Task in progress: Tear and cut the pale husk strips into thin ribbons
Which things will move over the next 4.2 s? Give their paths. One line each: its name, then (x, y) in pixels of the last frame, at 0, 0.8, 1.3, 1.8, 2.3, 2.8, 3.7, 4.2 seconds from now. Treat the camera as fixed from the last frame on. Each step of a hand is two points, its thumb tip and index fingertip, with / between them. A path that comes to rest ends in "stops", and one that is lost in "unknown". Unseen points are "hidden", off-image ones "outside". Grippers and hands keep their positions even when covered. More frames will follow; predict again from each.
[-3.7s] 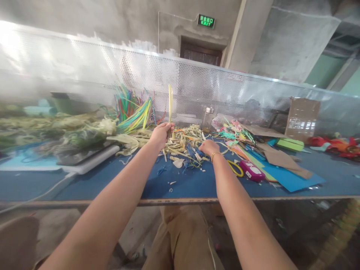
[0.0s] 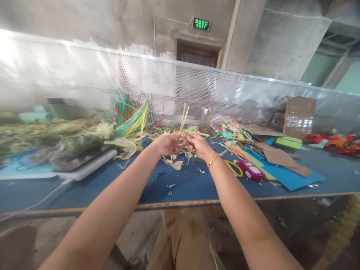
pale husk strip bunch: (183, 124) (169, 125) (177, 117) (185, 124) (189, 126) (184, 128) (161, 117) (147, 110)
left hand: (182, 136)/(183, 136) (158, 129)/(159, 126) (175, 132)/(177, 135) (181, 138)/(183, 139) (183, 140)/(183, 144) (171, 138)/(172, 141) (151, 137)/(148, 137) (138, 121)/(140, 123)
right hand: (186, 138)/(187, 139) (190, 135)/(186, 132) (188, 136)/(188, 138) (185, 139)/(183, 137) (183, 141)/(184, 141) (190, 139)/(191, 142) (205, 132)/(206, 133) (211, 126)/(211, 129)

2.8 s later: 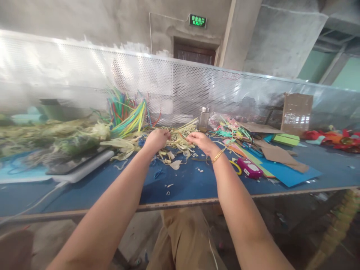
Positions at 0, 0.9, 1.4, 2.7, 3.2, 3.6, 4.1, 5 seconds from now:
pale husk strip bunch: (182, 127) (158, 116) (143, 109) hidden (149, 105) (168, 117) stops
left hand: (168, 137)/(170, 140) (148, 136)/(145, 137) (134, 120)/(137, 123) (122, 125)/(121, 125) (148, 119)/(142, 122) (165, 125)/(165, 125) (165, 126)/(166, 126) (164, 127)/(165, 129)
right hand: (188, 138)/(189, 141) (202, 130)/(203, 132) (209, 124)/(209, 128) (197, 116)/(196, 117) (182, 139)/(182, 142) (173, 133)/(165, 126) (171, 130)/(171, 129) (171, 133)/(170, 138)

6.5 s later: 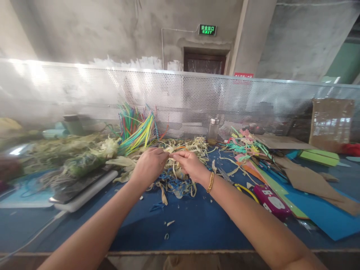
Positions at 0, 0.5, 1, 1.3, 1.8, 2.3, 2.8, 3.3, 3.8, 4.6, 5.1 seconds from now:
pale husk strip bunch: (172, 152) (175, 160) (160, 138) (157, 142) (151, 138) (177, 146) (180, 148) (184, 149) (180, 149) (180, 155) (172, 166)
left hand: (168, 157)/(168, 161) (156, 154)/(154, 159) (153, 145)/(155, 147) (147, 143)/(147, 146) (143, 146)/(143, 149) (167, 156)/(167, 158) (170, 160)/(170, 159) (175, 167)/(174, 155) (169, 163)/(165, 167) (175, 167)/(172, 169) (177, 175)/(173, 174)
right hand: (173, 156)/(168, 156) (187, 149)/(188, 151) (174, 171)/(175, 172) (169, 174)/(169, 175) (177, 156)/(174, 160) (168, 162)/(167, 159) (171, 152)/(175, 160) (174, 153)/(181, 158) (172, 160)/(179, 162) (170, 166)/(177, 169) (172, 173)/(173, 177)

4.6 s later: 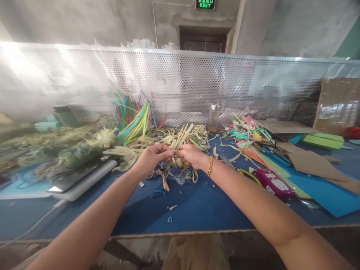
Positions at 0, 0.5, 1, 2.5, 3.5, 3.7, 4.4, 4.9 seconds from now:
pale husk strip bunch: (179, 141) (171, 152) (176, 152) (175, 147) (173, 150) (174, 151) (173, 152) (172, 156)
left hand: (174, 153)/(171, 155) (176, 161)/(172, 160) (178, 159)/(174, 160) (175, 160)/(171, 156) (171, 154)/(173, 154) (172, 154)/(172, 154) (169, 155)/(169, 156) (170, 160)/(168, 162)
right hand: (169, 152)/(177, 155) (171, 159)/(173, 163) (178, 156)/(177, 157) (178, 157)/(176, 158) (176, 156)/(174, 154) (177, 155)/(175, 155) (183, 152)/(184, 154) (177, 152)/(179, 154)

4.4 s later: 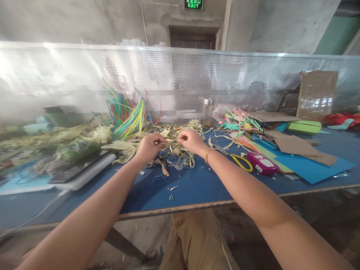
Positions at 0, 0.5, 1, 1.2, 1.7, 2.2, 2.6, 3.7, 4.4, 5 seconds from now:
left hand: (167, 144)/(166, 145) (168, 148)/(166, 150) (169, 140)/(167, 145) (170, 139)/(166, 145) (170, 141)/(166, 147) (170, 139)/(170, 142) (174, 147)/(174, 144) (173, 143)/(168, 146) stops
right hand: (179, 141)/(180, 142) (174, 140)/(176, 142) (174, 143)/(176, 144) (173, 143)/(175, 145) (174, 144)/(176, 146) (176, 141)/(178, 142) (176, 139)/(178, 141) (181, 139)/(182, 139) (172, 143)/(175, 145) (171, 147)/(173, 147)

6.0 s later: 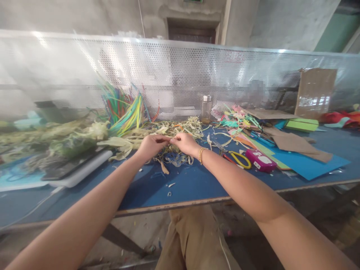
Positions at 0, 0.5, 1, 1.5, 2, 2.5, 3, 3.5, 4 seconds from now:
left hand: (170, 143)/(171, 142) (171, 147)/(170, 146) (172, 147)/(169, 143) (172, 143)/(170, 144) (167, 143)/(163, 145) (169, 137)/(164, 140) (171, 141)/(165, 142) (173, 143)/(171, 146) (168, 138)/(164, 142)
right hand: (171, 141)/(174, 144) (170, 140)/(173, 145) (170, 141)/(175, 147) (171, 140)/(174, 144) (179, 131)/(180, 135) (174, 138)/(178, 140) (176, 140)/(180, 141) (179, 136)/(180, 138) (232, 161)/(232, 153)

